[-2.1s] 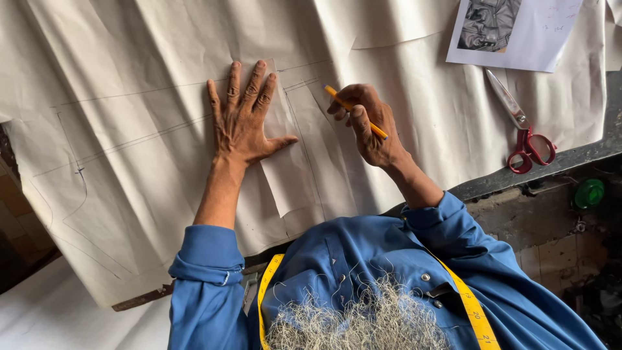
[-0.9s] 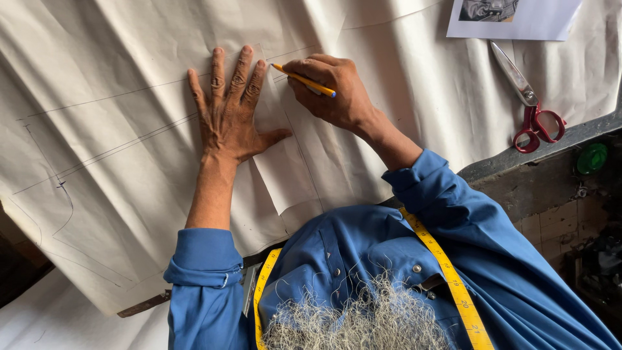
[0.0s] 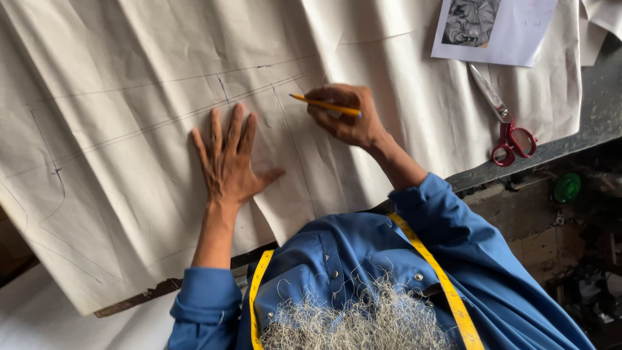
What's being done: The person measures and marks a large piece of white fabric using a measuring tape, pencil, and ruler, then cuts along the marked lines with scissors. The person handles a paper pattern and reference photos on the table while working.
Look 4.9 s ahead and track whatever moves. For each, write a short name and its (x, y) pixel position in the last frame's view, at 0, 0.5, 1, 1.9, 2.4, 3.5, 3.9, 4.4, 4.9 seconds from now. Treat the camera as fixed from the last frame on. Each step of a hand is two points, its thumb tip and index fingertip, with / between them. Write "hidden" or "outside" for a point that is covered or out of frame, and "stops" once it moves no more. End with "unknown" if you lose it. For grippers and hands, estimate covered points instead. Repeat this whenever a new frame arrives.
yellow pencil: (326, 105) (301, 64) (307, 74) (343, 108) outside outside outside outside outside
white paper pattern strip: (282, 209) (250, 223) (251, 221) (262, 230) (404, 182) (448, 153) (619, 108) outside outside
left hand: (286, 172)/(252, 114) (258, 215)/(215, 183) (257, 214)/(213, 181) (252, 209)/(213, 180) (371, 149)/(361, 120) (414, 125)/(402, 93) (556, 60)/(563, 29) (620, 52)/outside outside
right hand: (310, 109)/(307, 97) (289, 69)/(287, 60) (293, 80)/(288, 74) (340, 106)/(332, 110) (612, 103)/outside outside outside outside outside

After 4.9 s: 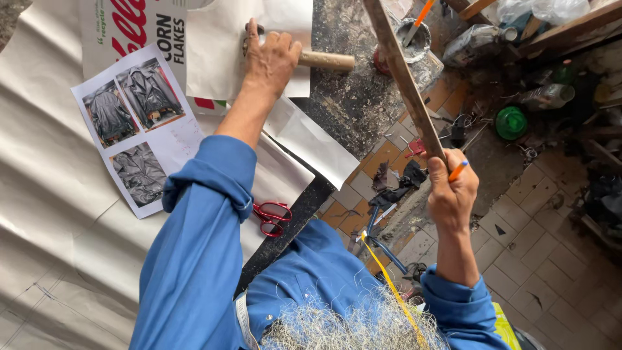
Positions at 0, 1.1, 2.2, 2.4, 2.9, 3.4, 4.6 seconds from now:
yellow pencil: (457, 172) (425, 213) outside outside outside outside outside
long curved wooden ruler: (405, 83) (375, 109) (162, 296) (136, 322) (144, 312) (139, 308) (147, 308)
wooden-handled hammer: (303, 58) (302, 141) hidden hidden hidden hidden hidden
left hand: (283, 52)/(289, 51) (316, 142)/(318, 122) (74, 303)/(26, 284) (96, 284)/(45, 266) (110, 287)/(52, 262) (105, 288)/(41, 269) (99, 286)/(42, 272)
right hand: (430, 157)/(424, 156) (396, 209)/(386, 206) outside outside outside outside outside

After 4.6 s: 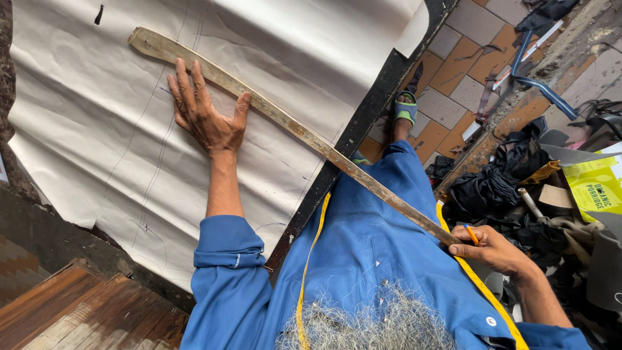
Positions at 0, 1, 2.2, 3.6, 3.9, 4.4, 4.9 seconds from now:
yellow pencil: (472, 236) (482, 229) (482, 228) (244, 31) (346, 170) (396, 191) outside
long curved wooden ruler: (296, 129) (309, 126) (316, 126) (240, 126) (238, 134) (172, 116) outside
left hand: (251, 92)/(196, 63) (260, 94)/(209, 65) (264, 90)/(212, 62) (258, 88)/(199, 47) (258, 82)/(197, 42) (223, 78)/(184, 52) (245, 99)/(213, 70)
right hand: (450, 252)/(447, 251) (460, 244)/(460, 246) (462, 244)/(459, 242) (232, 43)/(237, 42) (329, 164)/(327, 163) (382, 184)/(385, 177) outside

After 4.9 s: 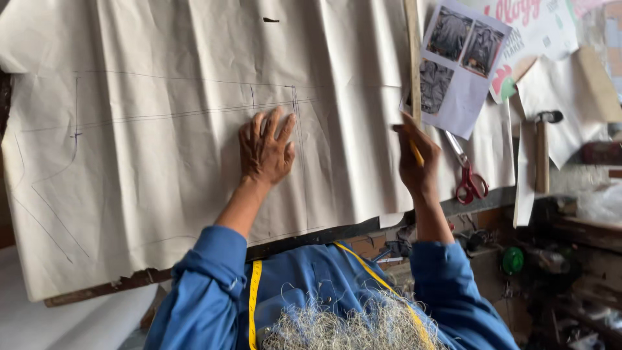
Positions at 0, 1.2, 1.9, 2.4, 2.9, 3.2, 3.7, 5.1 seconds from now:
yellow pencil: (414, 149) (329, 83) (331, 81) (331, 88) (311, 85) (348, 84) (411, 189) (489, 103)
red-handled scissors: (464, 163) (464, 163) (464, 163) (464, 163) (464, 163) (464, 163) (464, 163) (486, 161)
left hand: (294, 145)/(293, 115) (299, 162)/(296, 127) (301, 162)/(298, 126) (302, 162)/(298, 126) (300, 161)/(296, 126) (304, 160)/(300, 125) (281, 151)/(275, 120) (181, 330)/(166, 333)
right hand: (401, 131)/(401, 118) (315, 86)/(313, 83) (317, 82)/(315, 79) (317, 90)/(316, 88) (301, 88)/(300, 82) (335, 86)/(329, 79) (402, 180)/(416, 158) (479, 176)/(488, 167)

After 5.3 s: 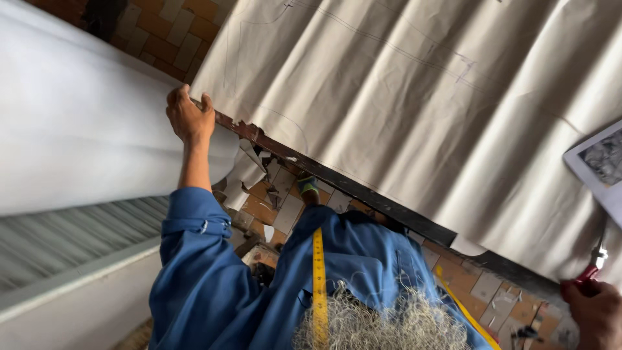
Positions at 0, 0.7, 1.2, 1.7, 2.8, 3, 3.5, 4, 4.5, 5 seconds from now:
red-handled scissors: (598, 258) (399, 220) (382, 205) (393, 239) (413, 234) (413, 247) (473, 267) (474, 246) (468, 217) (467, 212)
large white fabric sheet: (442, 87) (444, 105) (438, 97) (464, 159) (479, 135) (466, 145) (427, 95) (422, 94) (481, 90) (481, 90)
left hand: (206, 97)/(187, 88) (226, 81)/(214, 77) (223, 92)/(221, 50) (306, 88)/(302, 61) (296, 71)/(300, 58) (292, 57)/(284, 33) (300, 2)/(307, 8) (274, 51)/(269, 12) (464, 142)/(491, 125) (466, 142)/(489, 123)
right hand: (557, 278)/(571, 287) (390, 255)/(388, 258) (376, 245)/(377, 247) (368, 266)/(368, 271) (388, 260)/(381, 260) (384, 266)/(376, 269) (422, 293)/(396, 279) (420, 253)/(402, 253) (406, 230)/(396, 238) (400, 228)/(395, 245)

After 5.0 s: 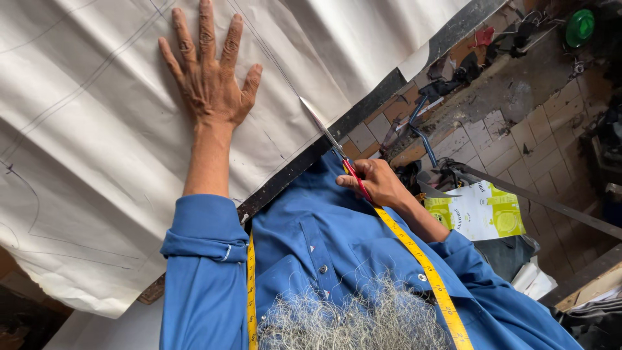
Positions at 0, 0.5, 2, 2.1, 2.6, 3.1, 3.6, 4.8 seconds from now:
red-handled scissors: (339, 152) (329, 130) (298, 72) (288, 59) (275, 38) (281, 32) outside outside
left hand: (259, 65)/(241, 20) (263, 64)/(243, 22) (231, 19)/outside (229, 16)/outside (230, 13)/outside (212, 13)/outside (226, 55)/(177, 14) (236, 67)/(193, 40)
right hand: (338, 182)/(356, 185) (328, 159)/(347, 168) (296, 101)/(321, 118) (288, 91)/(317, 110) (272, 69)/(308, 92) (282, 59)/(308, 82) outside outside

